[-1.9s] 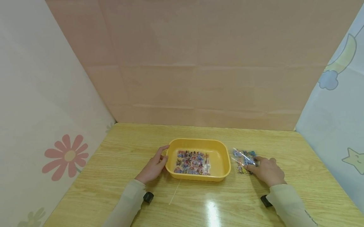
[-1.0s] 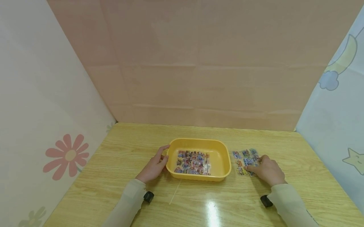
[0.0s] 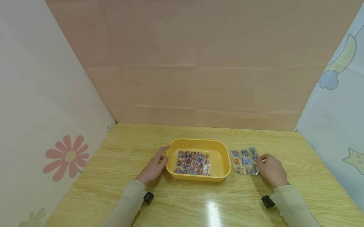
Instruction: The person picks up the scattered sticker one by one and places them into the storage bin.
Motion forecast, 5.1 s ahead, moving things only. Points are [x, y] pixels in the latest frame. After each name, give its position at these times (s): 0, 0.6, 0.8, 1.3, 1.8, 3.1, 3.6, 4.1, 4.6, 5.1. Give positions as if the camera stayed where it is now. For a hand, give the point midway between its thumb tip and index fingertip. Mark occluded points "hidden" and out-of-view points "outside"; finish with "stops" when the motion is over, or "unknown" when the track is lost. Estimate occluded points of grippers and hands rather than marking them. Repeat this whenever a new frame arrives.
clear sticker sheet with blue and orange cartoons: [246, 161] [247, 156] [247, 153] [247, 149] [244, 148] [222, 152] [212, 157] [204, 160] stops
right hand: [264, 162] [264, 156] [266, 154] [267, 151] [261, 150] [239, 152] [229, 154] [221, 156] stops

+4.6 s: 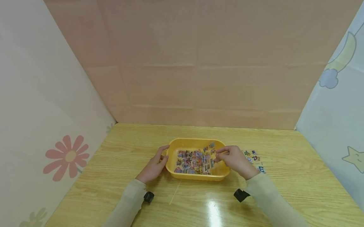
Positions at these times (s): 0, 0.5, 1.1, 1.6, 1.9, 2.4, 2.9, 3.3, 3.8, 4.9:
clear sticker sheet with blue and orange cartoons: [202, 160] [203, 160] [193, 162] stops
clear sticker sheet with pink, yellow and blue cartoons: [251, 161] [251, 161] [251, 161] [251, 161] [251, 161] [251, 161] [249, 161] [248, 160] [248, 160] [244, 160]
right hand: [220, 156] [220, 156] [228, 155] [255, 161] [259, 163] [259, 166] [259, 166] [258, 168] [256, 168] [261, 166]

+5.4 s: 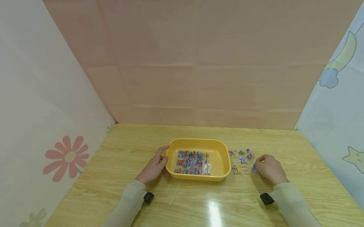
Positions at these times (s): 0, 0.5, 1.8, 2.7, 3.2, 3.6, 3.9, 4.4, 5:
clear sticker sheet with pink, yellow and blue cartoons: [243, 161] [243, 158] [245, 147] [246, 141] [239, 141] [232, 143] [227, 144] [217, 149] [207, 157]
right hand: [263, 164] [262, 159] [265, 151] [265, 146] [257, 146] [250, 147] [244, 147] [234, 149] [223, 156]

